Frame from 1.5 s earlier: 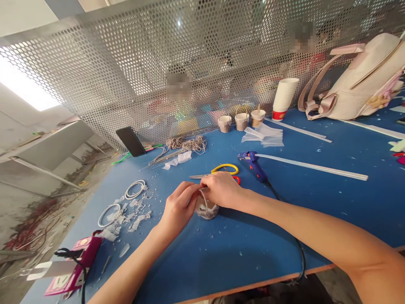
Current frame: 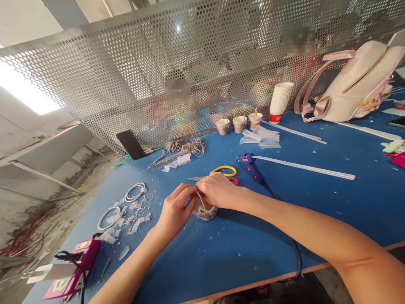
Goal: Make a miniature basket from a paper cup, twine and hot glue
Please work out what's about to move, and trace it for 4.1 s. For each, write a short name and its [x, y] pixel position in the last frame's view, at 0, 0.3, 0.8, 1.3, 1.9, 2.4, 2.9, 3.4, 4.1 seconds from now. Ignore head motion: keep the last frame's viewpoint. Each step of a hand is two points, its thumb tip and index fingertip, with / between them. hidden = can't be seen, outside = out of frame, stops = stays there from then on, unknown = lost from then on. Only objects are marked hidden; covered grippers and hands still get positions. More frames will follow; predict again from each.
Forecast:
paper cup basket with twine handle: [204, 207] [205, 207] [205, 208] [204, 207] [205, 205] [205, 205] [205, 205] [205, 204] [210, 197]
left hand: [193, 194]/[200, 193] [193, 194]/[200, 192] [193, 194]/[200, 193] [193, 194]/[200, 192] [193, 193]/[200, 192] [194, 194]/[200, 192] [195, 192]/[201, 189] [188, 197]/[198, 185] [198, 214]/[204, 181]
right hand: [200, 192]/[202, 193] [201, 191]/[202, 193] [200, 192]/[200, 193] [199, 193]/[198, 193] [212, 192]/[205, 188] [222, 201]/[209, 199] [223, 207]/[210, 201] [213, 219]/[207, 190] [223, 206]/[206, 179]

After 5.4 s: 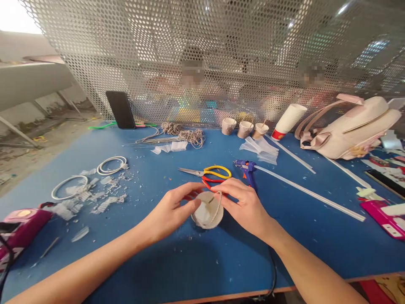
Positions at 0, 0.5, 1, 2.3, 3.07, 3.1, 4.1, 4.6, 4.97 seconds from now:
paper cup basket with twine handle: [208, 210] [204, 214] [200, 214] [194, 194] [199, 194] [199, 194] [199, 191] [199, 190] [196, 191]
left hand: [199, 198]/[209, 190] [201, 197]/[207, 199] [197, 199]/[203, 201] [180, 189]/[184, 189] [192, 191]/[189, 197] [192, 191]/[189, 197] [197, 201]/[197, 205] [199, 201]/[201, 204] [201, 201]/[204, 200]
right hand: [218, 194]/[209, 193] [211, 194]/[203, 194] [203, 192]/[194, 194] [194, 207]/[198, 179] [204, 206]/[200, 176] [202, 207]/[200, 175] [212, 190]/[205, 177] [207, 203]/[200, 178] [205, 195]/[201, 198]

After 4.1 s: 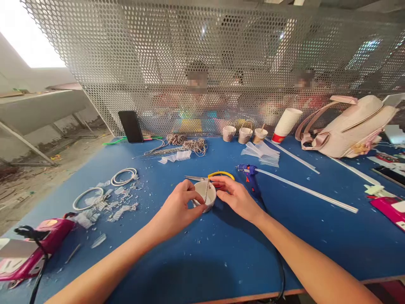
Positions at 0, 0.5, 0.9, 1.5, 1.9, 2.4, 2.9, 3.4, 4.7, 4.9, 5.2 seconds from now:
left hand: [204, 204]/[204, 208] [205, 205]/[207, 207] [207, 204]/[210, 203] [199, 189]/[207, 184] [203, 191]/[209, 184] [202, 190]/[206, 186] [204, 188]/[204, 189] [201, 189]/[203, 191] [199, 191]/[202, 189] [199, 188]/[203, 189] [202, 187]/[203, 189]
right hand: [217, 193]/[209, 182] [213, 207]/[205, 183] [210, 198]/[207, 201] [217, 195]/[213, 196] [216, 198]/[213, 201] [214, 199]/[210, 203] [214, 201]/[212, 205] [215, 199]/[211, 204] [217, 196]/[211, 195] stops

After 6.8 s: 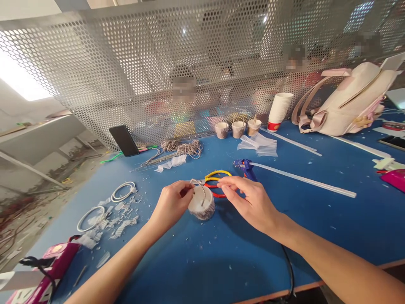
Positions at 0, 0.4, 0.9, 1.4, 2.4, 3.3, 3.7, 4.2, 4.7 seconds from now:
paper cup basket with twine handle: [202, 203] [200, 201] [200, 203] [200, 204] [198, 209] stops
blue hot glue gun: [246, 168] [248, 170] [247, 169] [231, 205] [218, 217] [219, 219] stops
right hand: [225, 188]/[218, 186] [252, 181]/[255, 178] [243, 175]/[240, 175] [236, 214]/[230, 212] [226, 211]/[224, 215] [233, 211]/[227, 215] [226, 211]/[227, 216] stops

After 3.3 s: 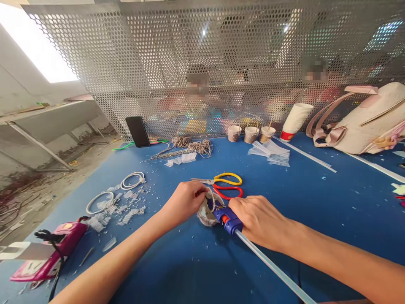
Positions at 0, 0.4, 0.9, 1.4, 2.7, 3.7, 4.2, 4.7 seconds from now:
blue hot glue gun: [228, 220] [230, 220] [228, 221] [231, 221] [233, 216] [227, 214] [228, 217] [241, 212]
right hand: [243, 214]/[236, 217] [236, 213]/[237, 218] [234, 213]/[234, 219] [235, 214]/[237, 218] [243, 215]/[239, 218] [234, 217]/[233, 215] [234, 215]/[235, 219] [247, 219]/[242, 219]

